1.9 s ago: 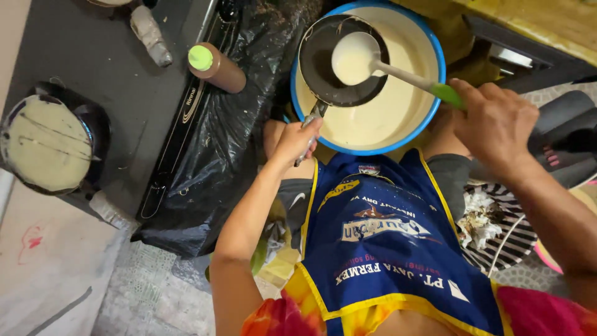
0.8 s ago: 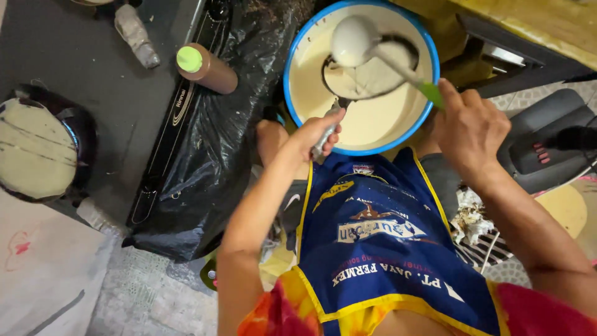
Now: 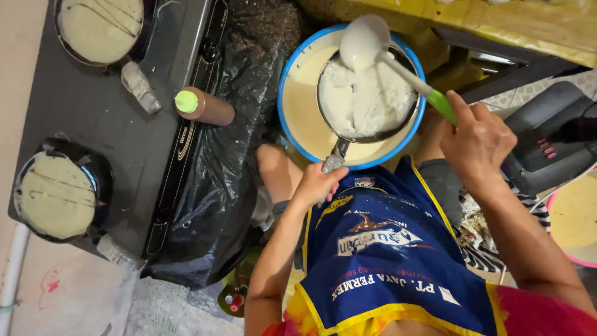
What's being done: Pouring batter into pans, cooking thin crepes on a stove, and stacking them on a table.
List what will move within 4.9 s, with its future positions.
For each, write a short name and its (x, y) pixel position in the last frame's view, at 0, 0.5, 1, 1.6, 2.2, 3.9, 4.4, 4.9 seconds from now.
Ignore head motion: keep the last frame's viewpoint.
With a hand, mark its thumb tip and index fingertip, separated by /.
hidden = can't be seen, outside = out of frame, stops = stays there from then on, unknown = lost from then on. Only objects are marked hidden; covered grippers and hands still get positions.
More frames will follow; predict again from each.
black crepe pan with wrapped handle: (368, 94) (358, 93) (333, 95) (349, 99) (335, 86) (70, 172) stops
black crepe pan with wrapped handle: (57, 195) (57, 195) (57, 195) (57, 195) (57, 195) outside outside outside
ladle with green handle: (407, 74) (402, 68) (407, 69) (386, 143) hidden (402, 144) stops
left hand: (345, 170)/(336, 178) (340, 170)/(331, 181) (317, 167)/(305, 176) (295, 171)/(295, 177) (325, 167)/(324, 170) unknown
right hand: (455, 121)/(452, 94) (444, 114)/(449, 89) (437, 112)/(447, 91) (392, 161)/(409, 151) (353, 166)/(353, 165) outside outside outside

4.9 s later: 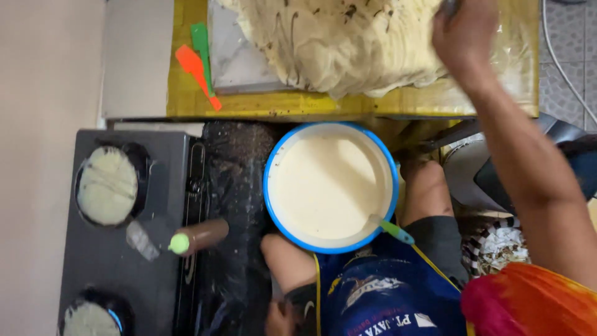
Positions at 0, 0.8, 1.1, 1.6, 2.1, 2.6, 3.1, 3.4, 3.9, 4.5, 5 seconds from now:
black crepe pan with wrapped handle: (450, 7) outside (244, 255) (322, 222) (233, 240) (214, 286) (305, 218) (298, 204) (288, 201) (270, 190) (320, 204)
ladle with green handle: (390, 228) (390, 228) (390, 228) (390, 228) (390, 228) (381, 219) (372, 210) (380, 198) (322, 217) (286, 226) (323, 201)
chocolate squeeze bottle with green cap: (199, 237) (198, 232) (258, 222) (364, 247) (283, 211) (237, 228) (201, 240) stops
left hand: (288, 293)/(273, 286) outside (298, 322)/(300, 325) (341, 287)/(338, 297) (290, 309)/(290, 313) outside (313, 283)/(308, 291) (296, 270)/(283, 277) (291, 255)/(295, 267) (313, 251)/(317, 257) (312, 241)/(314, 256)
right hand: (426, 26)/(428, 25) (199, 251)/(193, 211) (239, 223)/(243, 206) (355, 258)/(359, 238) (265, 227)/(270, 188) (275, 246)/(267, 222) (404, 201)/(406, 201) (439, 193)/(438, 186) (391, 213)/(377, 197) (364, 212)/(345, 204) (387, 209)/(379, 188)

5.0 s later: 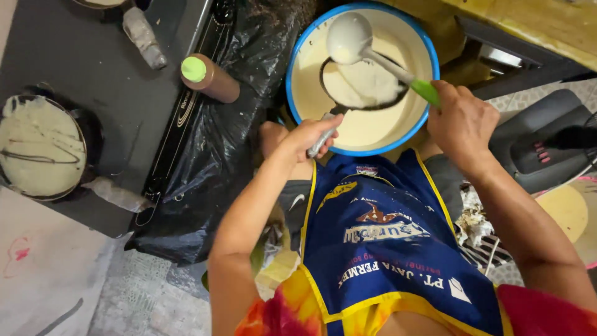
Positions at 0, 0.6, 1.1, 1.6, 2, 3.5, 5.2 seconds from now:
black crepe pan with wrapped handle: (365, 81) (361, 55) (345, 41) (347, 63) (365, 84) outside (147, 64)
black crepe pan with wrapped handle: (103, 4) (103, 4) (103, 4) (103, 4) (103, 4) outside hidden
ladle with green handle: (387, 64) (443, 58) (436, 63) (430, 93) (411, 124) (411, 144) (411, 144)
left hand: (342, 117)/(334, 136) (330, 143)/(322, 151) (321, 141)/(310, 150) (310, 136)/(290, 139) (312, 132)/(302, 142) (143, 23)/(159, 40) (296, 140)/(282, 152)
right hand: (435, 106)/(436, 82) (485, 113)/(491, 86) (474, 120)/(486, 98) (458, 128)/(467, 113) (429, 145)/(432, 136) outside outside

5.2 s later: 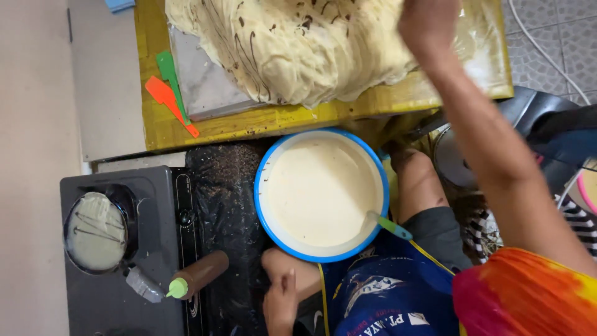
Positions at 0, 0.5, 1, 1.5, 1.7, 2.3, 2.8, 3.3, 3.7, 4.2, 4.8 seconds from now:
black crepe pan with wrapped handle: hidden (134, 325) outside (315, 233) (314, 228) (190, 322) (242, 274) (296, 230) (287, 217) (265, 222) (279, 206)
ladle with green handle: (389, 225) (389, 225) (389, 225) (389, 225) (389, 225) (389, 225) (380, 209) (370, 191) (361, 207) (305, 216) (310, 258)
chocolate squeeze bottle with green cap: (199, 275) (199, 267) (200, 259) (313, 232) (348, 257) (231, 259) (201, 279) stops
left hand: (292, 271)/(289, 280) (284, 328)/(265, 320) outside (340, 299)/(342, 305) (337, 293)/(340, 302) outside outside (307, 293)/(303, 301) (298, 272)/(295, 286) (281, 269)/(294, 276) (315, 263)/(328, 265)
right hand: (422, 4)/outside outside (198, 272)/(196, 246) (325, 248)/(317, 215) (355, 286)/(352, 240) (233, 279)/(220, 239) (354, 228)/(346, 201) (405, 183)/(408, 182) (413, 208)/(410, 179) (372, 212)/(348, 203) (375, 248)/(355, 246)

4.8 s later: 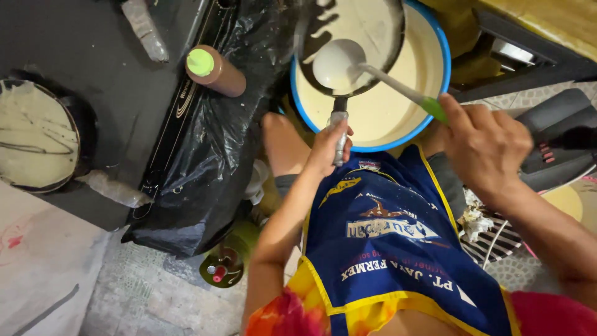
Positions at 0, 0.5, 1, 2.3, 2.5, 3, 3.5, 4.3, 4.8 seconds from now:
black crepe pan with wrapped handle: (35, 135) (35, 135) (35, 135) (35, 135) (35, 135) (35, 135) (47, 151) outside outside
black crepe pan with wrapped handle: (350, 39) (381, 86) (390, 75) (365, 77) (362, 83) (359, 60) (307, 58) (46, 127) (42, 135)
ladle with green handle: (392, 84) (409, 77) (439, 54) (421, 109) (412, 126) (410, 131) (421, 140) stops
left hand: (346, 121)/(350, 134) (352, 146)/(341, 152) (363, 159)/(355, 162) (313, 148)/(301, 141) (313, 139)/(302, 135) (317, 138)/(310, 133) (265, 140)/(271, 142) (110, 181)/(119, 175) unknown
right hand: (457, 110)/(442, 97) (451, 113)/(455, 92) (477, 97)/(479, 78) (446, 131)/(475, 123) (428, 141)/(425, 133) (415, 141)/(422, 117) (94, 169)/(116, 180) (389, 85)/(352, 73) outside

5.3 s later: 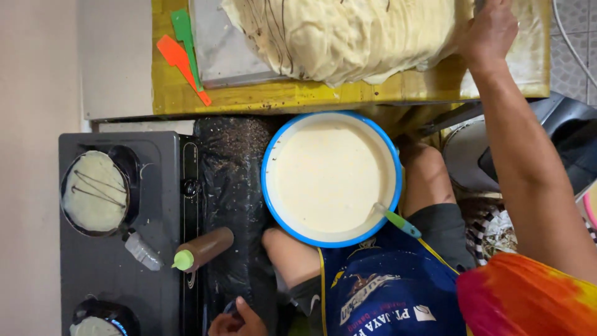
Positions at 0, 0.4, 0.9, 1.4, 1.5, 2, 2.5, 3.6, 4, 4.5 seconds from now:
black crepe pan with wrapped handle: (479, 5) (421, 45) outside (220, 270) (258, 241) (318, 218) (194, 274) (303, 196) (299, 191) (275, 192)
ladle with green handle: (396, 219) (396, 219) (396, 219) (396, 219) (396, 219) (396, 219) (396, 219) (390, 178) (340, 206) (294, 206)
chocolate squeeze bottle with green cap: (203, 249) (203, 249) (203, 249) (251, 221) (290, 232) (360, 211) (249, 223) (202, 246) stops
left hand: (238, 299)/(224, 318) (297, 260)/(287, 252) outside/(267, 328) (289, 319)/(290, 320) (306, 298)/(308, 304) (343, 271)/(343, 283) (274, 318)/(279, 324) (304, 262)/(294, 272) (297, 244)/(300, 259) (290, 250)/(302, 258)
right hand: (476, 20)/(488, 3) (407, 46)/(414, 71) (241, 292)/(246, 287) (232, 223)/(240, 193) (283, 254)/(286, 208) (355, 234)/(366, 194) (245, 245)/(241, 210) (443, 169)/(435, 162) (399, 198)/(386, 182) (364, 194)/(340, 189)

